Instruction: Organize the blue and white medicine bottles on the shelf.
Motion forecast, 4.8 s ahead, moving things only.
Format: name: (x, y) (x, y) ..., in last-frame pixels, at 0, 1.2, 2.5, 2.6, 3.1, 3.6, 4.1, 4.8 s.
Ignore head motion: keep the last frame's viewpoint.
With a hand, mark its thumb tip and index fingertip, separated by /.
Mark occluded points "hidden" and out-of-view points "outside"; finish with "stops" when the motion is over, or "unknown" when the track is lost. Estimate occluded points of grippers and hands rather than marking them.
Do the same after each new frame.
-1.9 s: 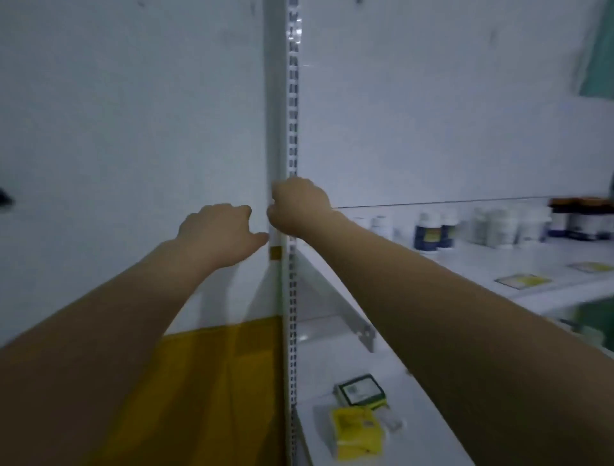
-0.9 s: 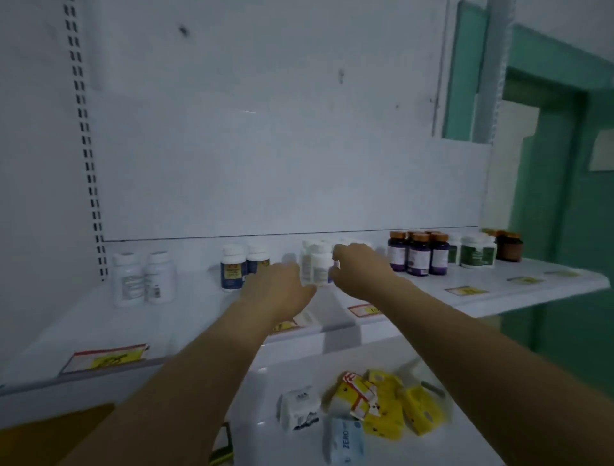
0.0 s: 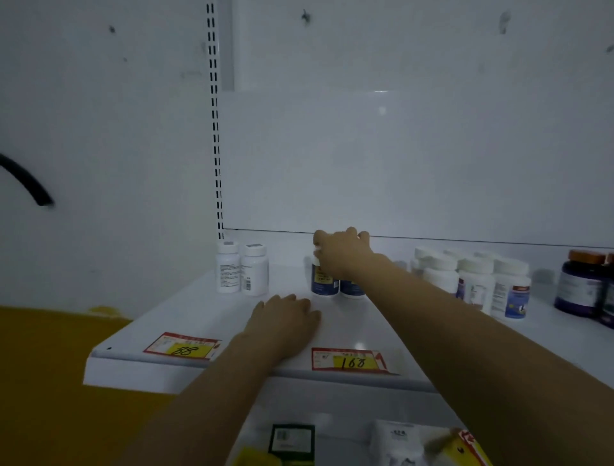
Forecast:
white medicine bottle with dark blue and yellow label: (324, 276) (332, 240) (339, 234) (342, 234) (345, 241) (344, 242) (343, 196) (361, 218)
left hand: (316, 306)/(304, 316) (350, 263)/(331, 244) (356, 261)/(331, 239) (354, 258)/(331, 238) (356, 269)/(336, 250) (352, 273)/(333, 246) (337, 230)/(324, 190) (361, 214)/(353, 237)
right hand: (319, 248)/(322, 243) (324, 202)/(326, 195) (322, 202)/(336, 198) (332, 201)/(337, 196) (327, 202)/(341, 188) (328, 206)/(347, 191) (326, 207)/(342, 165) (342, 180)/(359, 196)

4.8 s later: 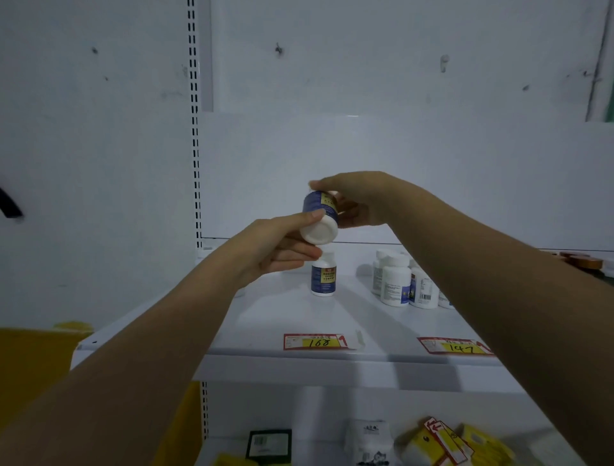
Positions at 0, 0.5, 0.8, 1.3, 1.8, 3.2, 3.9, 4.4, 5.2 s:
white medicine bottle with dark blue and yellow label: (319, 216) (302, 230) (298, 246) (298, 276) stops
white medicine bottle with dark blue and yellow label: (323, 274) (323, 274) (323, 274) (323, 274) (321, 275) (323, 224) (325, 224) (321, 228) (318, 196)
left hand: (323, 215)/(318, 236) (313, 249)/(293, 239) (298, 292)/(284, 277) (290, 302)/(287, 292) (290, 304)/(287, 293) (341, 250)/(318, 234) (339, 245)/(320, 230) (335, 252)/(317, 234) (323, 220)/(312, 181)
right hand: (308, 189)/(322, 202) (287, 196)/(303, 205) (283, 214)/(301, 224) (286, 249)/(302, 248) (315, 257)/(318, 246) (309, 192)/(316, 194) (319, 195)/(317, 179) (314, 197)/(314, 180) (313, 207)/(324, 171)

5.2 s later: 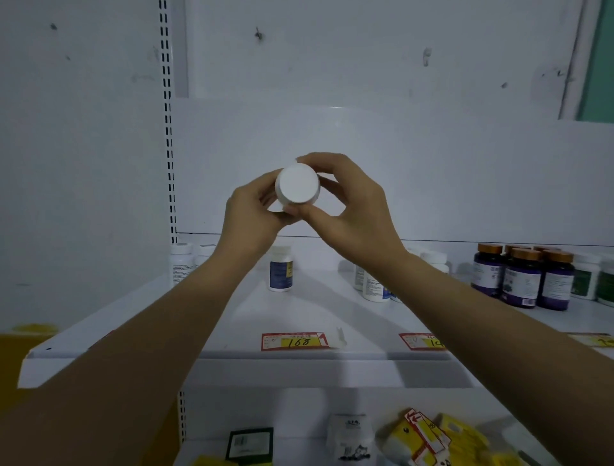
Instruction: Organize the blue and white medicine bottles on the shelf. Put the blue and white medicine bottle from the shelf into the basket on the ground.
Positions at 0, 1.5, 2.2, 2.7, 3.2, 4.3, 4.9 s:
white medicine bottle with dark blue and yellow label: (297, 187) (311, 253) (302, 269) stops
white medicine bottle with light blue label: (376, 288) (376, 288) (376, 288) (376, 288) (384, 282) (438, 213) (444, 216)
left hand: (304, 213)/(292, 172) (271, 314)/(269, 294) (263, 319)/(267, 300) (280, 301)/(268, 295) (388, 300)/(364, 286) (462, 233)/(431, 225) (464, 238)/(434, 222)
right hand: (292, 199)/(304, 160) (301, 229)/(313, 220) (310, 249)/(316, 236) (377, 237)/(373, 230) (378, 252)/(381, 248) (431, 176)/(420, 171) (434, 181)/(418, 164)

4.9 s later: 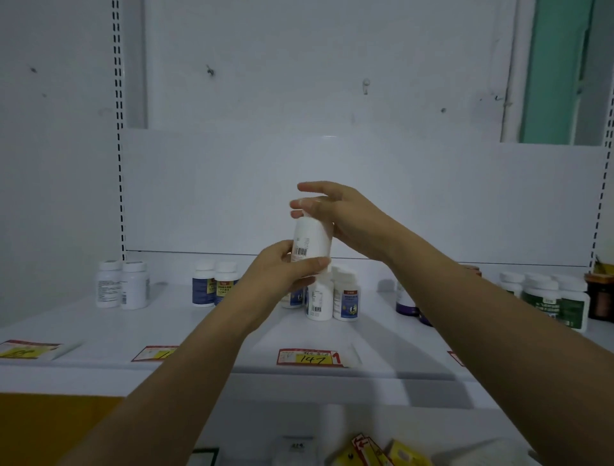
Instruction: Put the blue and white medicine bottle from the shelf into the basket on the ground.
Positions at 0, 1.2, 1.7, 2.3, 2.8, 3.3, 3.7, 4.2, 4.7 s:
white medicine bottle with light blue label: (312, 236) (257, 240) outside outside outside outside outside outside outside
left hand: (326, 257)/(312, 242) (279, 272)/(260, 247) outside outside outside outside outside outside outside
right hand: (300, 204)/(296, 188) (239, 209)/(240, 198) outside outside outside outside outside outside outside

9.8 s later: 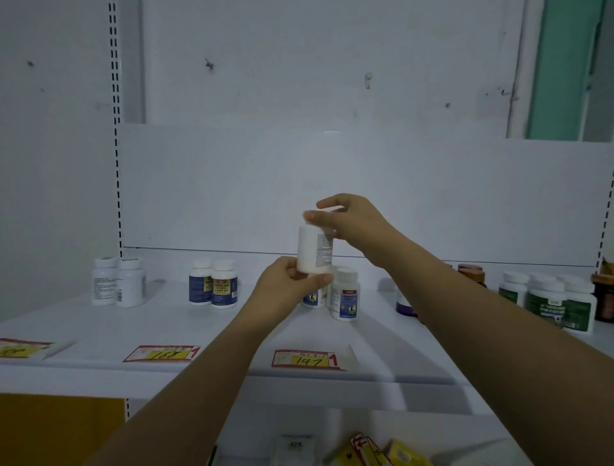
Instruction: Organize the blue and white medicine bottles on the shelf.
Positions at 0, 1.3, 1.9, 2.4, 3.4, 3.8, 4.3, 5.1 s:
white medicine bottle with light blue label: (316, 244) (314, 243) (305, 217) (323, 241) (311, 281) (315, 291) (317, 296) (317, 296)
white medicine bottle with light blue label: (344, 295) (344, 295) (344, 295) (344, 295) (344, 295) (344, 295) (348, 285) (306, 250)
left hand: (328, 273)/(312, 258) (325, 271)/(312, 255) (314, 245)/(309, 214) (333, 251)/(329, 261) (294, 315)/(280, 305) (292, 317)/(278, 303) (291, 317)/(278, 312) (323, 279)/(302, 260)
right hand: (303, 212)/(314, 207) (307, 214)/(308, 217) (295, 227)/(306, 192) (317, 218)/(322, 231) (314, 261)/(310, 249) (313, 270)/(315, 259) (347, 266)/(338, 254) (296, 225)/(314, 222)

